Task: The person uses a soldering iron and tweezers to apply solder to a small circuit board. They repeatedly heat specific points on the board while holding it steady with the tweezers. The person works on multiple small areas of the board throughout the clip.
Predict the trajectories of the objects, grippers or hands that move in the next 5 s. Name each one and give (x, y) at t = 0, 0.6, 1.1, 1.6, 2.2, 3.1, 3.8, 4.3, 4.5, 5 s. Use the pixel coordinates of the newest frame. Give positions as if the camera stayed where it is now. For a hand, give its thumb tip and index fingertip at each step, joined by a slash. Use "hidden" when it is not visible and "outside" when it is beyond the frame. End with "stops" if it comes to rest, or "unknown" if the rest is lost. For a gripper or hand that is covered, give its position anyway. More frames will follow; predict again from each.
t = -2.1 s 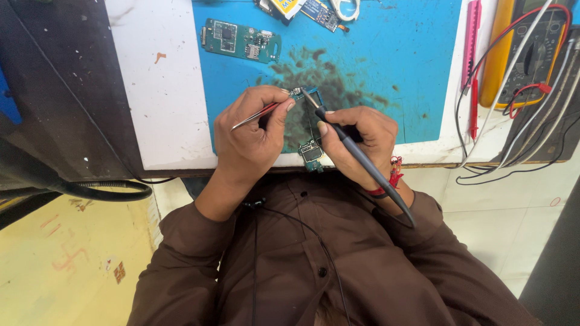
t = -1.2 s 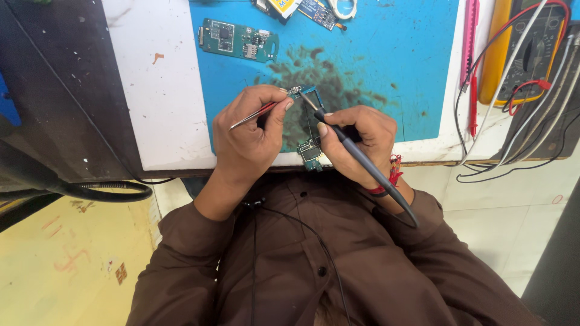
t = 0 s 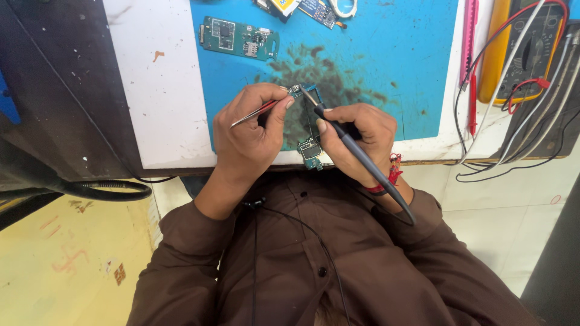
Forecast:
dark grey soldering iron: (348, 142) (347, 142) (348, 141) (347, 143) (348, 144) (351, 141) (456, 123) (421, 130) (417, 125) (369, 142)
red and silver tweezers: (260, 110) (260, 109) (260, 109) (259, 110) (259, 109) (257, 109) (266, 108) (168, 66) (111, 13) hidden
left hand: (288, 98)/(280, 95) (288, 98)/(280, 95) (289, 98)/(279, 96) (288, 98)/(278, 96) (288, 97)/(279, 95) (287, 97)/(276, 94) (294, 101)/(282, 97) (216, 53)/(202, 44) outside/(157, 11) outside/(162, 12)
right hand: (322, 121)/(329, 115) (322, 123)/(328, 115) (322, 121)/(329, 114) (321, 122)/(328, 114) (321, 123)/(328, 116) (325, 122)/(333, 114) (420, 92)/(416, 96) (396, 99)/(399, 106) (388, 104)/(388, 112) (347, 119)/(352, 116)

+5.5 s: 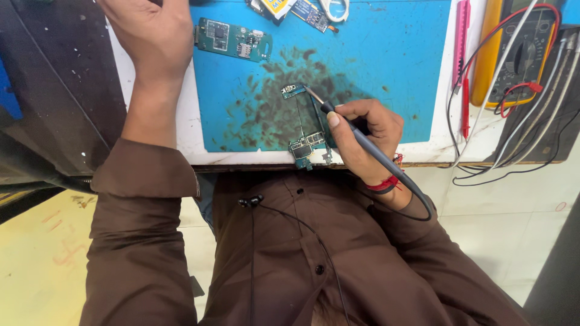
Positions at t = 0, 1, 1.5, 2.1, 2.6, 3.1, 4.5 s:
dark grey soldering iron: (357, 135) (358, 133) (355, 132) (351, 131) (347, 133) (343, 135) (339, 133)
red and silver tweezers: hidden hidden (237, 90) (249, 91) stops
left hand: outside/(161, 4) outside/(165, 6) (270, 82)/(263, 75) (280, 81)/(273, 77) (281, 83)/(275, 79) stops
right hand: (335, 114)/(341, 111) (335, 111)/(341, 108) (333, 109)/(339, 104) (325, 109)/(336, 104) (323, 112)/(335, 108) (319, 114)/(329, 109) (313, 113)/(322, 106)

